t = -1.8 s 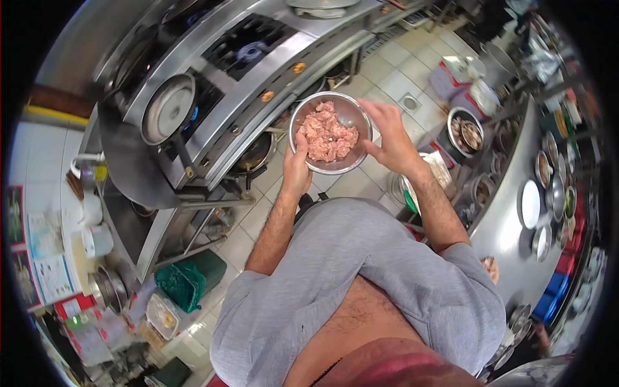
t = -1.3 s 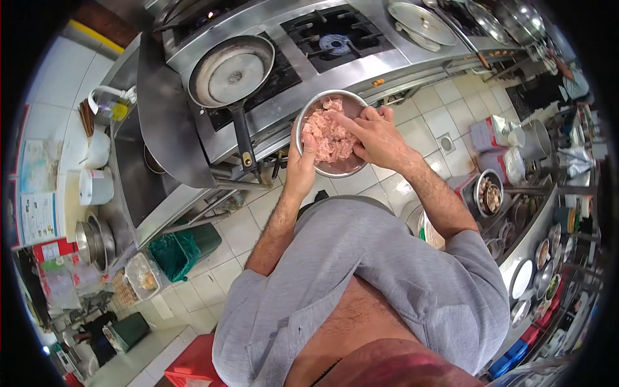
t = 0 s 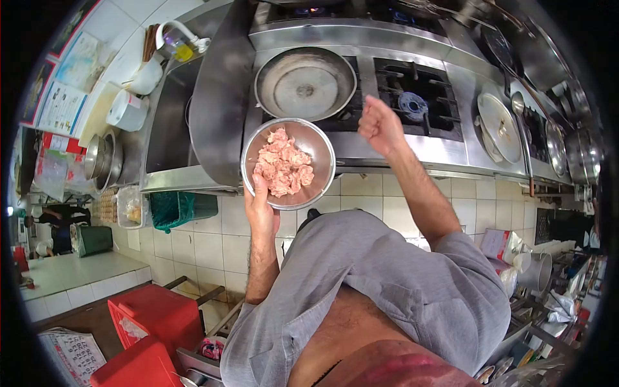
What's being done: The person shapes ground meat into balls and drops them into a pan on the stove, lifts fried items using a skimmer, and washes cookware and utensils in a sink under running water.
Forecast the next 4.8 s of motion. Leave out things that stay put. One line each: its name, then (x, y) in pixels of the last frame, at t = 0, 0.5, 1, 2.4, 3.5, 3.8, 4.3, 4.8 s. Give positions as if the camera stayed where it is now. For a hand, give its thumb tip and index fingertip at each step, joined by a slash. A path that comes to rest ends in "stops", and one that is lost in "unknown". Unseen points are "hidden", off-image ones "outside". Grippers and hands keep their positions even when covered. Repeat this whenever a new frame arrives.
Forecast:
steel mixing bowl: (288, 164) (259, 155) (291, 132) (359, 153) (350, 147) (350, 147) (350, 147) (358, 145)
pink ground meat: (282, 164) (257, 158) (287, 136) (353, 162) (348, 151) (348, 151) (348, 151) (354, 151)
left hand: (255, 175)/(259, 159) (229, 167)/(233, 154) (257, 132)/(268, 125) (338, 141)/(341, 140) (396, 165)/(394, 165) (397, 165)/(392, 163) (359, 173)/(359, 178) (344, 155)/(335, 140)
right hand: (371, 98)/(372, 112) (307, 95)/(313, 85) (386, 128)/(383, 121) (380, 81)/(369, 77) (470, 128)/(466, 125) (463, 126)/(460, 124) (459, 110)/(457, 119) (316, 100)/(318, 92)

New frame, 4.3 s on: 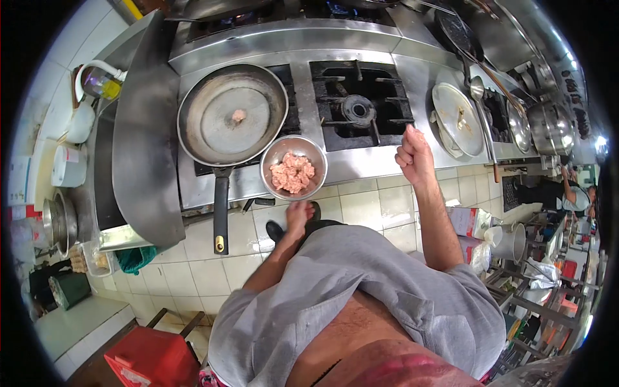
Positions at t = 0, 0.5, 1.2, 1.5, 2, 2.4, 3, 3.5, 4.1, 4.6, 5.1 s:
steel mixing bowl: (294, 167) (300, 170) (281, 170) (311, 157) (293, 146) (262, 155) (248, 162) (216, 188) (207, 197) (209, 192) (213, 181)
pink ground meat: (292, 172) (297, 177) (275, 176) (305, 163) (288, 152) (259, 162) (241, 170) (213, 195) (207, 205) (208, 200) (212, 192)
left hand: (306, 198)/(307, 202) (284, 190)/(272, 174) (250, 206)/(229, 182) (234, 223)/(216, 205) (250, 216)/(229, 197) (224, 176)/(232, 157) (208, 186)/(214, 167) (181, 219)/(185, 199) (174, 231)/(179, 214) (175, 227)/(180, 210) (179, 213)/(183, 194)
right hand: (413, 127)/(411, 137) (244, 135)/(245, 123) (305, 168)/(295, 141) (337, 163)/(329, 137) (321, 156)/(317, 126) (291, 153)/(283, 118) (270, 164)/(259, 157) (280, 66)/(260, 94) (240, 79)/(235, 84) (235, 126)/(233, 120) (220, 188)/(192, 179)

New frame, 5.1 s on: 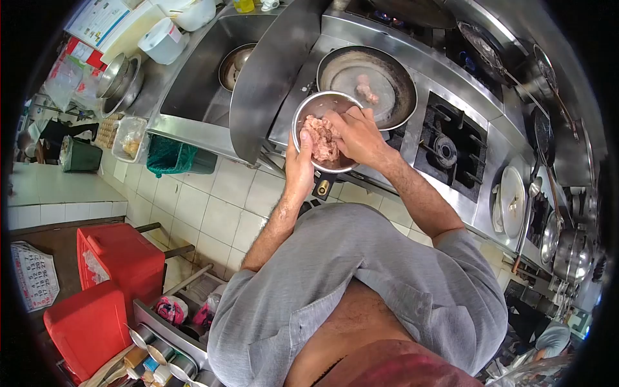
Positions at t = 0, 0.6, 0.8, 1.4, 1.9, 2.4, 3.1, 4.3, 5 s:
steel mixing bowl: (327, 131) (322, 135) (316, 138) (313, 140) (324, 136) (326, 138) (321, 140) (324, 139) (319, 137)
pink ground meat: (320, 138) (312, 143) (306, 146) (302, 147) (314, 142) (314, 148) (310, 148) (318, 144) (309, 143)
left hand: (303, 132)/(306, 122) (291, 138)/(296, 128) (284, 141)/(290, 132) (281, 143)/(287, 134) (294, 136)/(299, 127) (296, 138)/(300, 129) (288, 140)/(294, 131) (294, 140)/(301, 129) (285, 140)/(292, 131)
right hand: (342, 138)/(328, 115) (404, 84)/(388, 91) (388, 79)/(386, 87) (401, 76)/(387, 89) (351, 123)/(340, 105) (375, 103)/(363, 95) (363, 108)/(370, 100) (344, 147)/(336, 140) (385, 91)/(370, 91)

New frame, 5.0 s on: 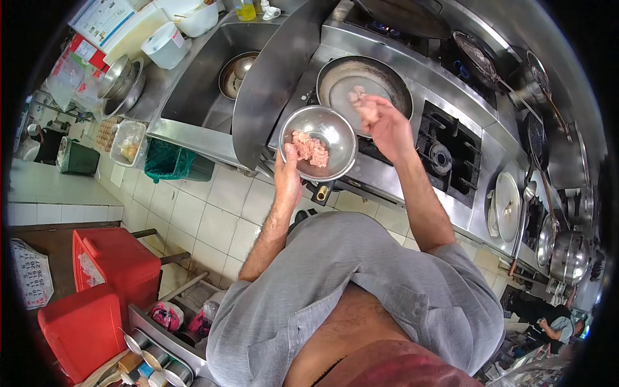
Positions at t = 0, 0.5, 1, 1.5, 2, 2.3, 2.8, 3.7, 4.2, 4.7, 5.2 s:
right hand: (383, 99)/(368, 99) (381, 92)/(384, 104) (324, 152)/(328, 126) (369, 106)/(347, 106) (390, 86)/(391, 94) (368, 102)/(369, 105) (320, 152)/(308, 122) (392, 94)/(383, 100) (389, 94)/(388, 96) (409, 88)/(403, 106) (400, 82)/(395, 90)

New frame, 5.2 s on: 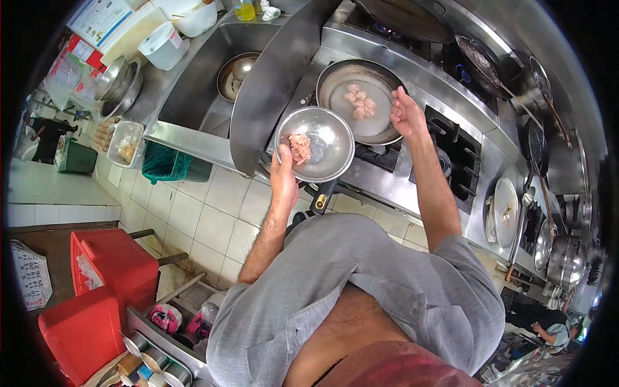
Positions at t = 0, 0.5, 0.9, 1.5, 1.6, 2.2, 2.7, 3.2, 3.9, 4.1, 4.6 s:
steel mixing bowl: (314, 144) (318, 143) (327, 149) (322, 152) (320, 152) (319, 149) (320, 149) (281, 156) (194, 145) (213, 132) (227, 112)
pink ground meat: (300, 148) (300, 147) (311, 156) (308, 163) (306, 164) (304, 161) hidden hidden hidden hidden hidden
left hand: (280, 146)/(290, 137) (278, 145)/(292, 136) (293, 148)/(303, 139) (287, 154)/(301, 147) (285, 154)/(298, 148) (279, 154)/(292, 146) (281, 154)/(294, 145) (223, 170)/(242, 154) (156, 160)/(160, 153) (169, 136)/(174, 130) (190, 107)/(193, 104)
right hand: (402, 89)/(397, 96) (378, 94)/(378, 83) (327, 148)/(309, 143) (379, 110)/(364, 101) (401, 98)/(378, 98) (350, 108)/(351, 99) (314, 159)/(310, 154) (412, 91)/(404, 107) (329, 76)/(335, 67) (196, 94)/(198, 82) (200, 72)/(204, 71)

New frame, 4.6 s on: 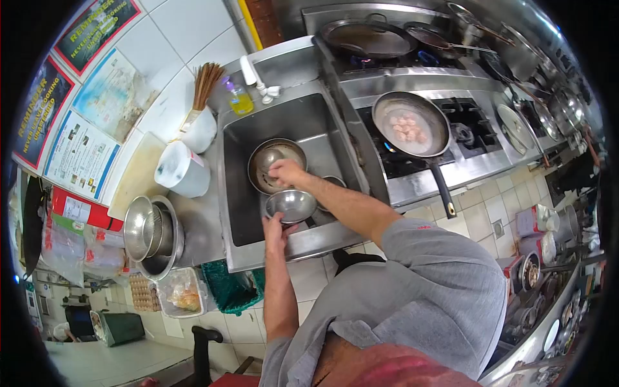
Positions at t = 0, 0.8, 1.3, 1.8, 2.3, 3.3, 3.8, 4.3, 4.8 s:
steel mixing bowl: (291, 205) (272, 176) stops
small steel bowl: (333, 186) (333, 186) (333, 186) (320, 161) (301, 158) (270, 153) stops
long steel ladle: (274, 159) (274, 159) (274, 159) (274, 159) (274, 159) (274, 159) (287, 174) (311, 188) (311, 188)
left hand: (282, 212)/(276, 209) (265, 165)/(257, 162) (265, 164)/(263, 162) (246, 195)/(245, 191) (271, 122)/(270, 116) (250, 180)/(253, 191) (251, 231)/(244, 224) (335, 251)/(335, 243) (359, 274)/(354, 274)
right hand: (269, 173)/(269, 171) (270, 89)/(274, 93) (264, 119)/(265, 118) (315, 150)/(314, 150) (260, 110)/(260, 114) (269, 92)/(272, 87) (274, 169)/(273, 166) (399, 239)/(396, 224) (486, 287)/(486, 284)

